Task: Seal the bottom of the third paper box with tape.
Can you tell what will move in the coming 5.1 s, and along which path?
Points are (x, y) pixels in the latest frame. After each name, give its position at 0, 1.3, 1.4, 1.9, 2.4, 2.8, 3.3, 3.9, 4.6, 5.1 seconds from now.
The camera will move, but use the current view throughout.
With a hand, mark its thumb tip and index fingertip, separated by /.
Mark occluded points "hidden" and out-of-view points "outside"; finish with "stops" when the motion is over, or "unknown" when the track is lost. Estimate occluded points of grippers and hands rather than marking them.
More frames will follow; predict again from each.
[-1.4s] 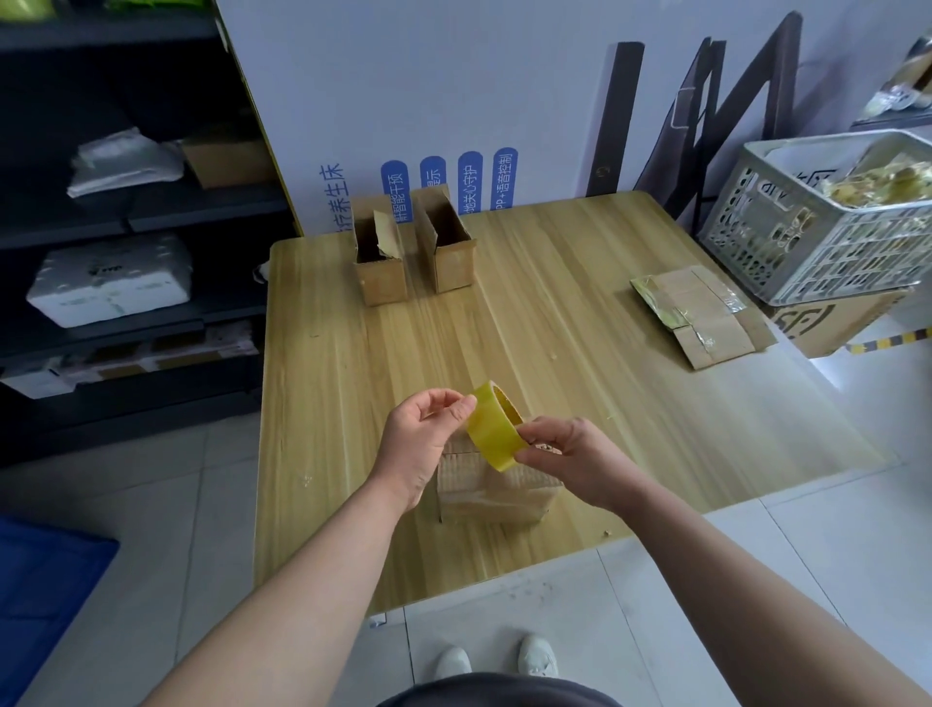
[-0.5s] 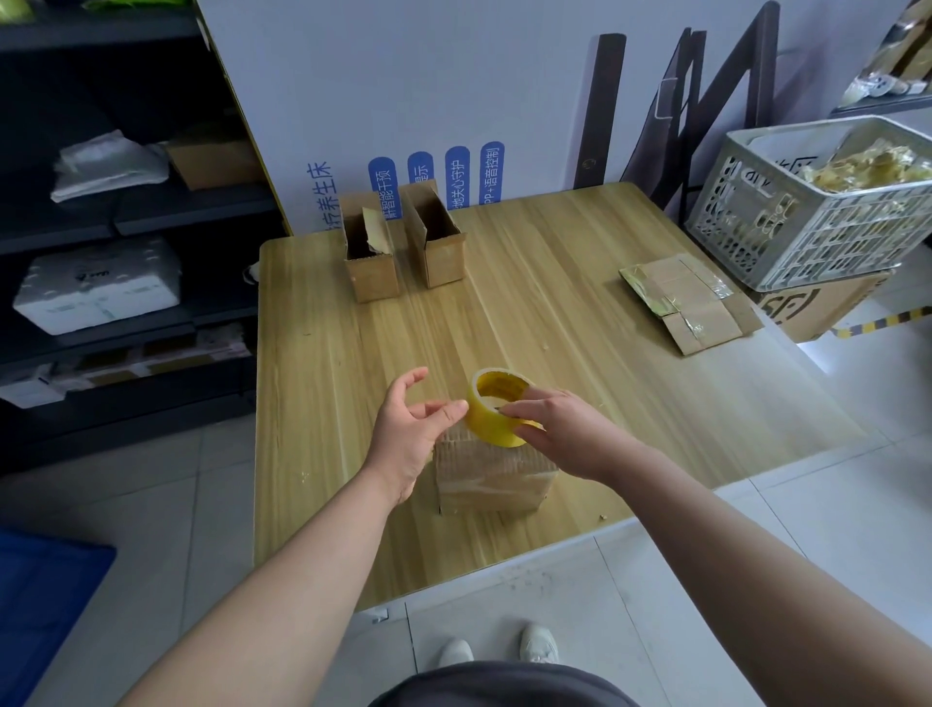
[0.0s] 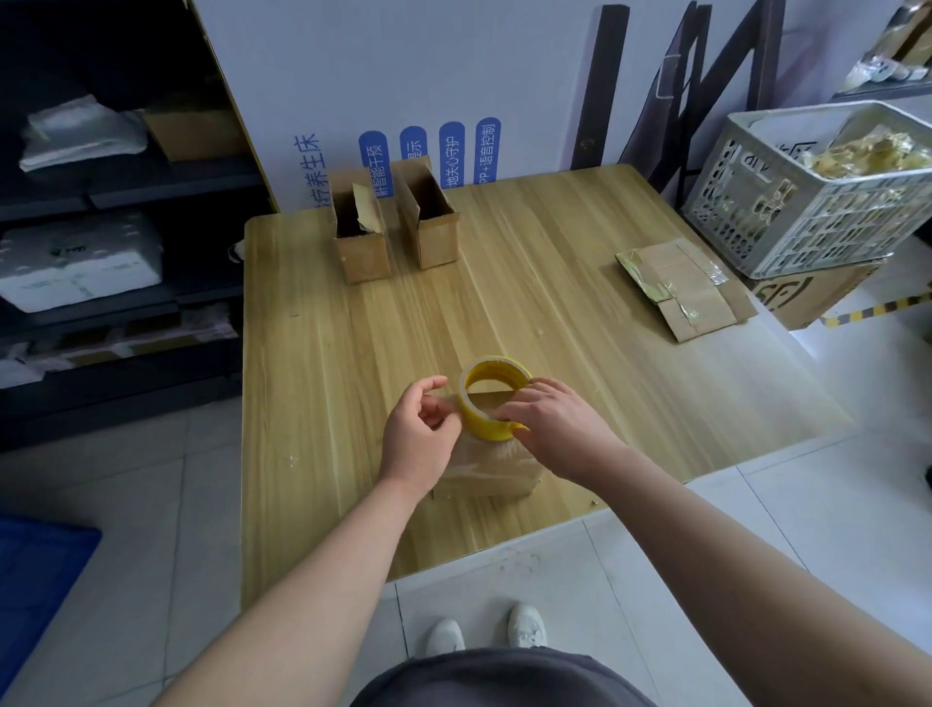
yellow tape roll: (494, 398) (528, 395) (523, 402) (511, 406) (498, 405) (491, 407) (490, 407) (492, 404) (585, 412) (580, 438)
small cardboard box with closed flaps: (488, 455) (488, 455) (488, 455) (488, 455) (488, 455) (488, 455) (488, 455) (488, 443) (487, 433) (487, 431)
left hand: (453, 412)/(446, 381) (451, 400)/(448, 400) (451, 402)/(450, 402) (417, 405)/(418, 418) (406, 406)/(412, 421) (416, 418)/(419, 429) (412, 427)/(417, 430) (478, 466)/(449, 382) (459, 464)/(444, 381) (459, 467)/(449, 382)
right hand: (510, 425)/(488, 412) (499, 382)/(513, 381) (498, 389)/(508, 385) (476, 390)/(496, 394) (465, 386)/(488, 388) (456, 393)/(481, 396) (457, 394)/(479, 396) (455, 386)/(482, 393) (546, 390)/(576, 399) (542, 412)/(582, 425)

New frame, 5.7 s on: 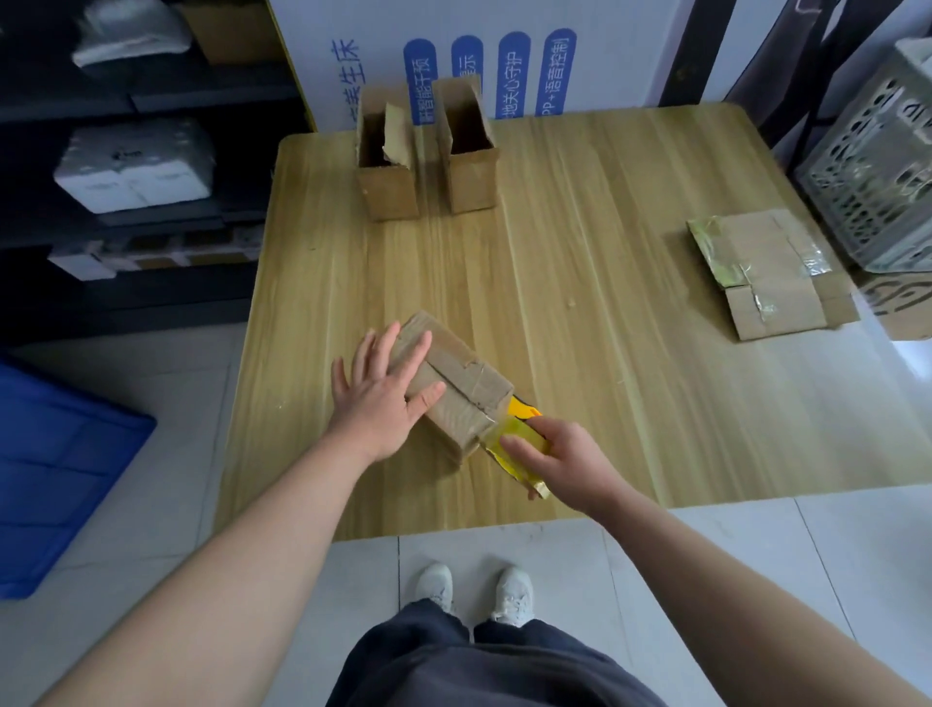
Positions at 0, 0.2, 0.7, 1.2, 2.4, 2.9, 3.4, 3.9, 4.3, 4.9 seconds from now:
yellow tape roll: (515, 453) (520, 467) (516, 463) (520, 468) (505, 465) (509, 468) (512, 456) (507, 467) (509, 466) (498, 473)
small cardboard box with closed flaps: (453, 383) (455, 381) (447, 378) (450, 379) (441, 366) (444, 364) (443, 361) (447, 360) stops
yellow and black utility knife: (523, 410) (523, 410) (523, 410) (523, 410) (523, 410) (516, 398) (576, 382) (593, 386) (581, 394) (563, 388)
left hand: (437, 381)/(425, 331) (436, 378)/(424, 329) (473, 416)/(459, 369) (507, 442)/(455, 380) (478, 439)/(436, 365) (479, 438)/(438, 366) (483, 441)/(439, 366) (486, 422)/(439, 356) (485, 435)/(443, 359) (485, 427)/(440, 357)
right hand: (503, 439)/(521, 461) (515, 450)/(525, 472) (526, 447)/(532, 466) (526, 463)/(556, 484) (524, 437)/(525, 457) (498, 419)/(514, 387) (574, 376)/(580, 401) (584, 379)/(583, 392) (576, 387)/(582, 390) (551, 381)/(579, 386)

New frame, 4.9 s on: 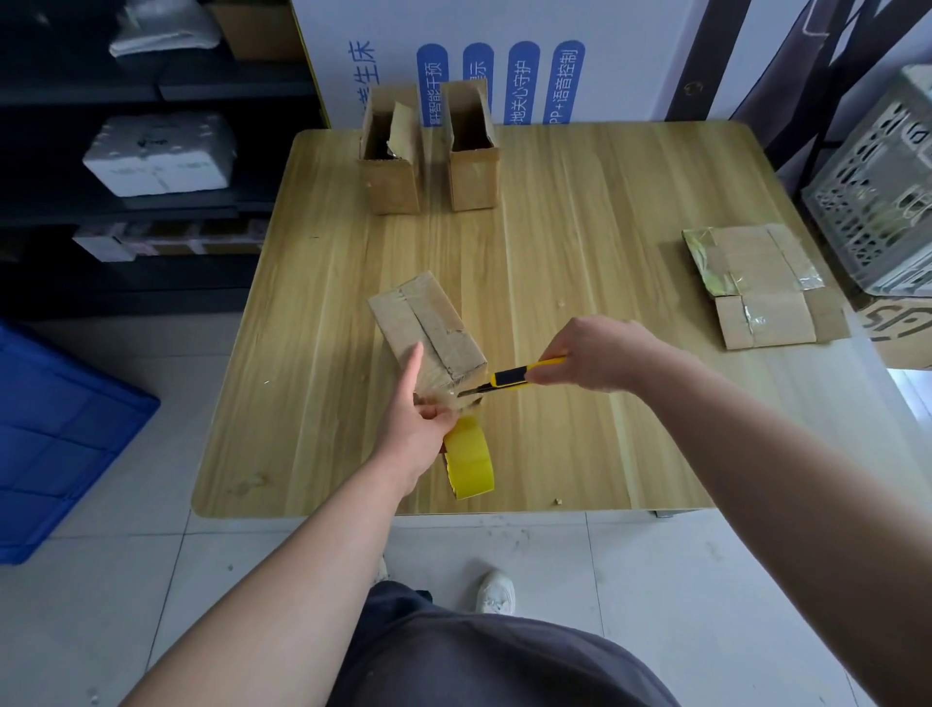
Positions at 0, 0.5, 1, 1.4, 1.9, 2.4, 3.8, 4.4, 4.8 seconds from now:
yellow tape roll: (467, 456) (440, 465) (419, 461) (415, 457) (401, 456) (378, 468) (479, 263) (536, 257) (546, 309)
small cardboard box with closed flaps: (428, 340) (430, 340) (430, 337) (428, 338) (431, 347) (456, 386) (462, 380) stops
yellow and black utility knife: (530, 372) (562, 396) (562, 402) (562, 407) stops
left hand: (459, 411)/(419, 339) (448, 428)/(427, 337) (430, 408)/(427, 335) (424, 401)/(430, 336) (409, 383)/(392, 353) (376, 376)/(407, 386) (416, 248)/(416, 237) (422, 247)/(402, 234) (420, 290)/(415, 290)
right hand: (523, 368)/(553, 376) (570, 408)/(579, 410) (455, 379)/(463, 315) (458, 392)/(462, 320) (463, 355)/(468, 318) (479, 390)/(486, 328) (467, 259)/(488, 275) (501, 255)/(535, 264) (518, 278)/(549, 304)

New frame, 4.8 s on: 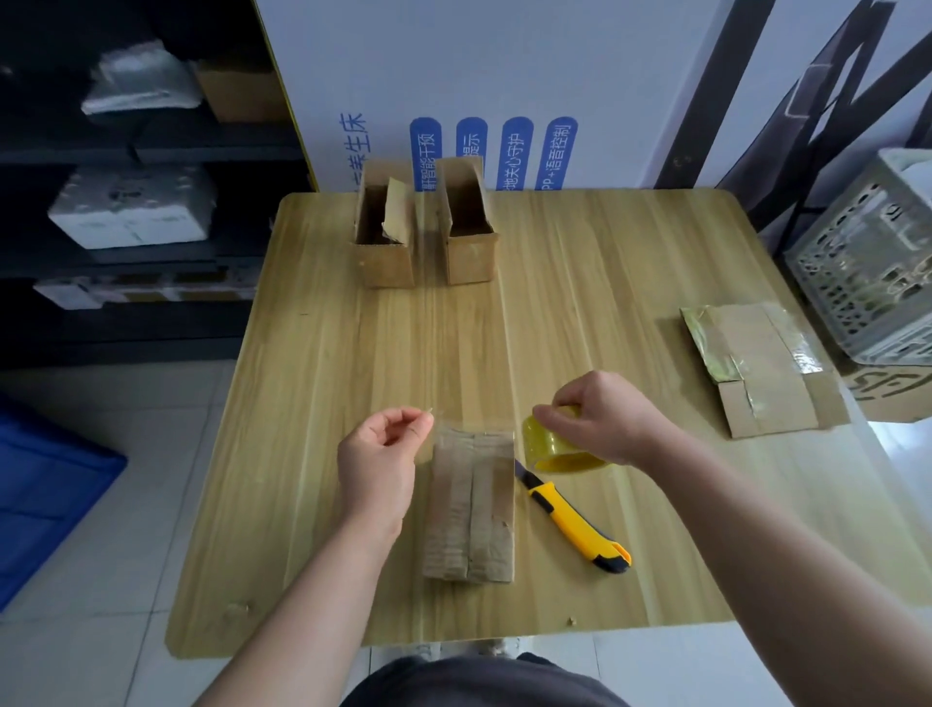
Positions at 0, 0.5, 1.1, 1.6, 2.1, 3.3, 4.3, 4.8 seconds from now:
yellow tape roll: (564, 440) (565, 456) (561, 455) (553, 459) (545, 465) (511, 484) (520, 493) (511, 493)
small cardboard box with closed flaps: (470, 504) (470, 504) (470, 504) (470, 504) (462, 501) (439, 436) (429, 448) (428, 437)
left hand: (428, 416)/(422, 415) (419, 429)/(413, 434) (421, 435)/(415, 439) (424, 433)/(407, 436) (422, 445)/(425, 430) (467, 426)/(443, 384) (493, 459)/(453, 407) (485, 476)/(450, 408)
right hand: (533, 405)/(565, 433) (520, 428)/(563, 449) (508, 437)/(552, 447) (508, 436)/(538, 447) (504, 439)/(535, 460) (514, 457)/(515, 486) (522, 466)/(518, 493) (546, 484)/(547, 469)

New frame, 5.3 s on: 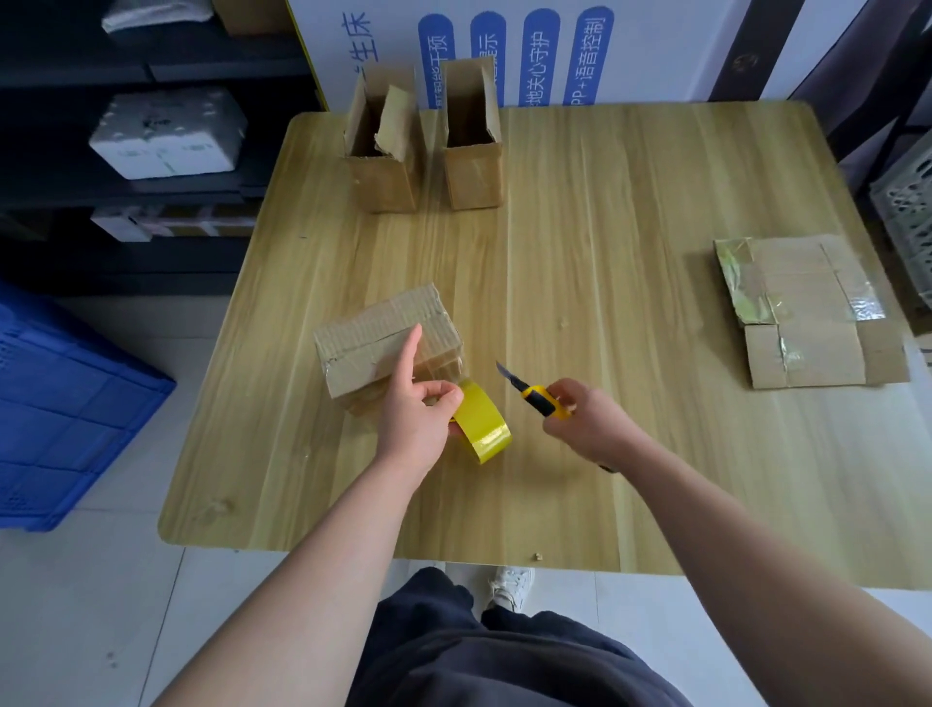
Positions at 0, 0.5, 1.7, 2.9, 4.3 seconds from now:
yellow tape roll: (479, 423) (474, 426) (418, 445) (369, 385) (369, 407)
small cardboard box with closed flaps: (389, 348) (389, 343) (395, 333) (383, 325) (383, 325)
yellow and black utility knife: (553, 410) (516, 359) (537, 420) stops
left hand: (458, 390)/(419, 321) (458, 383)/(420, 319) (436, 402)/(425, 315) (344, 319)/(340, 327) (338, 291)/(337, 295)
right hand: (547, 418)/(544, 400) (500, 358)/(523, 373) (442, 368)/(449, 297) (393, 344)/(418, 388) (374, 365)/(381, 409)

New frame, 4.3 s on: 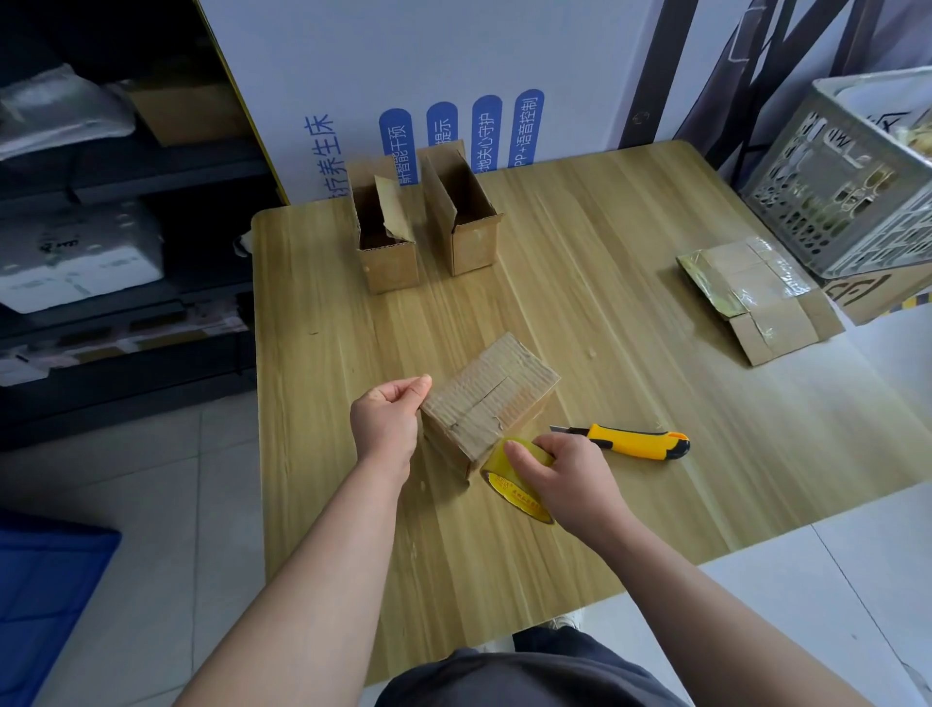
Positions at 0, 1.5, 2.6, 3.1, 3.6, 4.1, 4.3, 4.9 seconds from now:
yellow tape roll: (520, 480) (510, 478) (526, 489) (539, 486) (556, 500) (551, 487) (551, 486) (533, 470)
small cardboard box with closed flaps: (489, 404) (489, 404) (511, 401) (524, 404) (527, 411) (541, 390) stops
left hand: (425, 379)/(421, 382) (428, 390)/(432, 380) (488, 427)/(429, 378) (490, 436)/(466, 391) (493, 445)/(467, 401) (494, 433)/(498, 455) (525, 437)/(519, 442) (519, 430)/(515, 430)
right hand: (508, 439)/(532, 478) (500, 441)/(508, 473) (529, 457)/(533, 486) (537, 456)/(532, 480) (546, 472)/(570, 499) (559, 467)/(556, 493) (558, 467)/(554, 493) (575, 399)/(561, 361)

